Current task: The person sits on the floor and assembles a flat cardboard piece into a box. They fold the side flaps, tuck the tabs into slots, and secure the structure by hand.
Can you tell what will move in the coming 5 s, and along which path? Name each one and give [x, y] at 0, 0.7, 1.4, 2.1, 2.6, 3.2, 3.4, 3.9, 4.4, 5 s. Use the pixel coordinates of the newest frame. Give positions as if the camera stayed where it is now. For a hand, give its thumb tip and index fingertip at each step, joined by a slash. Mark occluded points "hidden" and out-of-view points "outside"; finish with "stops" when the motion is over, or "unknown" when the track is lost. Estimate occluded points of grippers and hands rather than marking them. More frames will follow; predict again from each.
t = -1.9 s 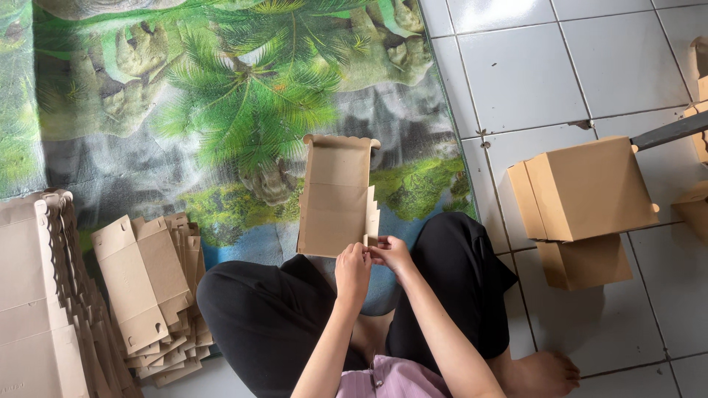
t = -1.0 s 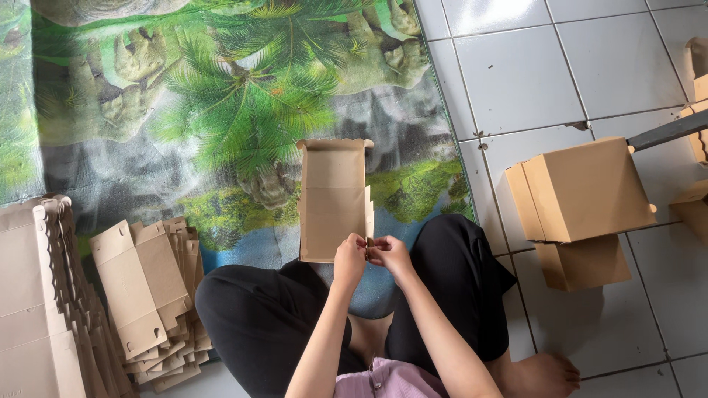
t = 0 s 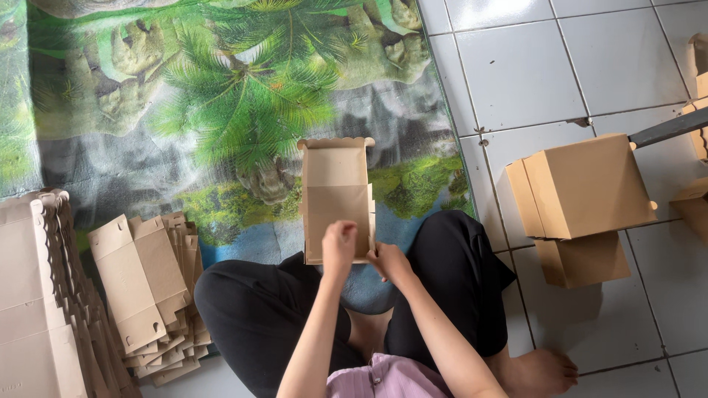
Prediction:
small brown cardboard box with scalloped lid: [336, 200] [334, 220] [342, 215] [348, 221] stops
left hand: [350, 232]/[353, 227] [303, 223]/[309, 236] [324, 244]/[313, 238] [314, 237]/[307, 235] [319, 241]/[307, 237] [319, 241]/[311, 234] [318, 241]/[311, 233] [319, 242]/[313, 233] [321, 244]/[312, 233] [327, 240]/[311, 238]
right hand: [373, 254]/[375, 259] [359, 235]/[372, 248] [308, 219]/[312, 213] [323, 229]/[326, 226] [325, 243]/[326, 241] [324, 244]/[325, 240] [323, 243]/[324, 240] [323, 238]/[324, 237] [321, 236]/[325, 238] [327, 239]/[332, 237]

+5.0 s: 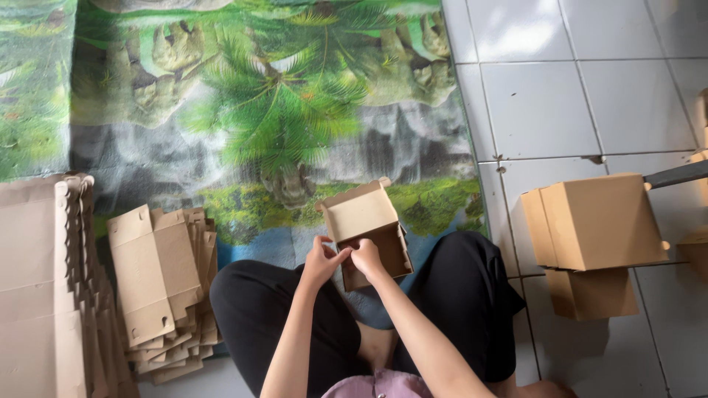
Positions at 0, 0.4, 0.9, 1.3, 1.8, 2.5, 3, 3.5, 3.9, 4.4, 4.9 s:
left hand: [350, 248]/[332, 245] [343, 253]/[338, 256] [342, 237]/[337, 235] [405, 271]/[400, 249] [386, 288]/[393, 258] [380, 287]/[390, 258] [389, 286]/[401, 265] [392, 280]/[401, 258] [391, 289]/[381, 279] [392, 285]/[396, 269] [399, 243]/[384, 246]
right hand: [346, 247]/[350, 246] [401, 227]/[415, 217] [411, 238]/[406, 236] [401, 246]/[401, 241] [408, 240]/[402, 239] [400, 249]/[398, 250] [403, 238]/[404, 239] [396, 241]/[398, 241] [391, 251]/[394, 238] [396, 254]/[397, 243] [391, 248]/[395, 242]

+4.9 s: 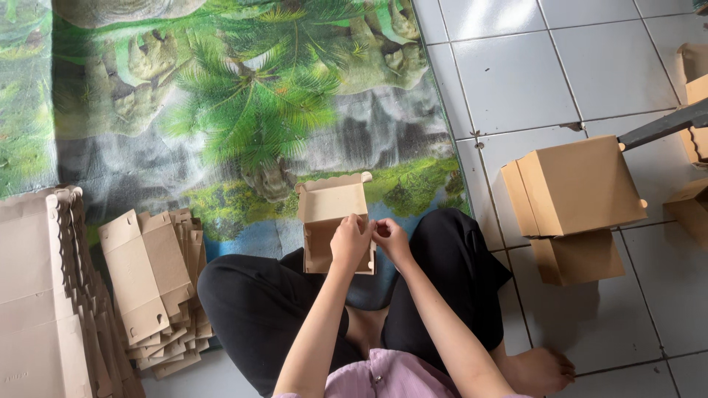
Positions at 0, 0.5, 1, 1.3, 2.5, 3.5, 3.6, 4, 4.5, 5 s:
small brown cardboard box with scalloped lid: [336, 223] [337, 223] [339, 225] [338, 228] [336, 233] [341, 231] [342, 226] [356, 206] [356, 209] [354, 216]
left hand: [374, 224]/[361, 228] [367, 231]/[361, 228] [370, 239]/[367, 237] [369, 241]/[368, 239] [365, 234]/[363, 234] [363, 239]/[355, 238] [356, 237]/[353, 231] [312, 245]/[296, 232] [326, 247]/[318, 235] [316, 244]/[318, 240]
right hand: [369, 230]/[374, 224] [369, 228]/[375, 221] [372, 228]/[376, 220] [371, 229]/[376, 221] [361, 230]/[365, 225] [375, 234]/[380, 245] [375, 233]/[380, 244] [388, 224]/[387, 234] [384, 221]/[387, 233] [381, 228]/[382, 238]

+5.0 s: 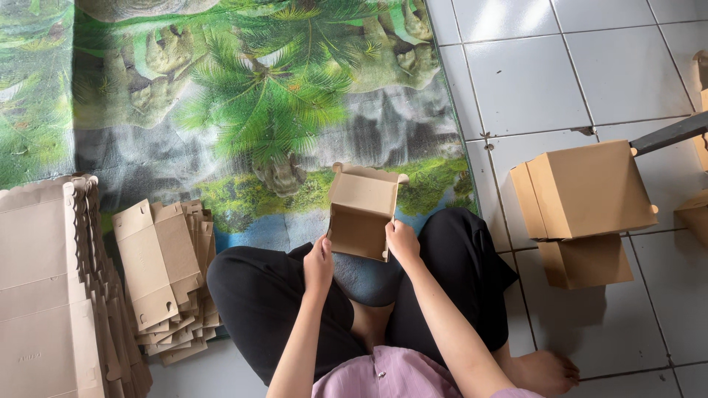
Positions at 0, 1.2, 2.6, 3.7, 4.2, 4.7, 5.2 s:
small brown cardboard box with scalloped lid: [363, 212] [364, 198] [361, 198] [339, 213] stops
left hand: [324, 239]/[326, 236] [328, 239]/[300, 223] [339, 244]/[335, 224] [340, 244]/[333, 228] [324, 246]/[309, 230] [327, 251]/[329, 224] [328, 250]/[319, 221]
right hand: [388, 225]/[389, 236] [387, 221]/[385, 230] [393, 206]/[397, 203] [380, 232]/[370, 224] [378, 232]/[369, 229] [362, 232]/[364, 219] [359, 249]/[359, 219]

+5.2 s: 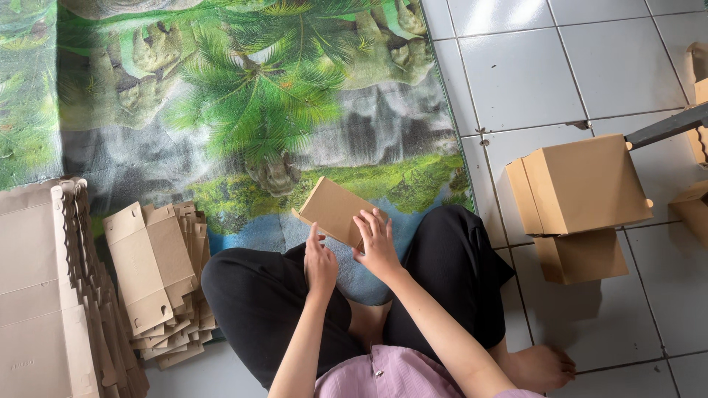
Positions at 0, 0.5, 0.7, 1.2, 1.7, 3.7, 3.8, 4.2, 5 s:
small brown cardboard box with scalloped lid: [336, 212] [352, 204] [352, 203] [354, 203] [362, 216] [362, 206] stops
left hand: [324, 250]/[314, 221] [324, 246]/[311, 226] [321, 244]/[303, 223] [320, 235]/[320, 235] [364, 266]/[365, 268] [352, 252]/[350, 247] [350, 247]/[347, 242] [352, 249]/[351, 244] [361, 245]/[358, 246]
right hand: [355, 249]/[355, 219] [384, 230]/[396, 217] [381, 230]/[397, 222] [355, 245]/[355, 237] [368, 233]/[372, 228] unknown

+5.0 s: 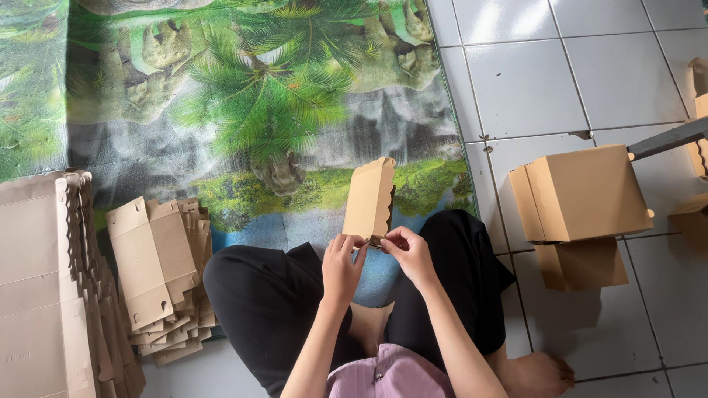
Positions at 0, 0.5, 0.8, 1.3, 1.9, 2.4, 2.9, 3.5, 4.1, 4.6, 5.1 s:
small brown cardboard box with scalloped lid: [370, 202] [378, 204] [378, 210] [375, 213] [375, 216] [373, 217] [373, 219] [374, 221] [371, 221] [379, 201] [384, 205]
left hand: [365, 245]/[362, 246] [371, 244]/[368, 243] [373, 242]/[370, 242] [374, 242]/[370, 242] [376, 240]/[374, 241] [372, 240]/[371, 241] [371, 243]/[367, 244] [379, 250]/[376, 251] [376, 252]/[373, 255] [389, 213]/[383, 211] [382, 214]/[380, 214]
right hand: [380, 242]/[382, 240] [376, 245]/[379, 241] [379, 245]/[381, 242] [380, 245]/[382, 244] [383, 241]/[384, 239] [380, 241]/[381, 240] [381, 241]/[380, 240] [386, 243]/[385, 244] [380, 247]/[380, 246] [394, 210]/[399, 204] [399, 215]/[403, 214]

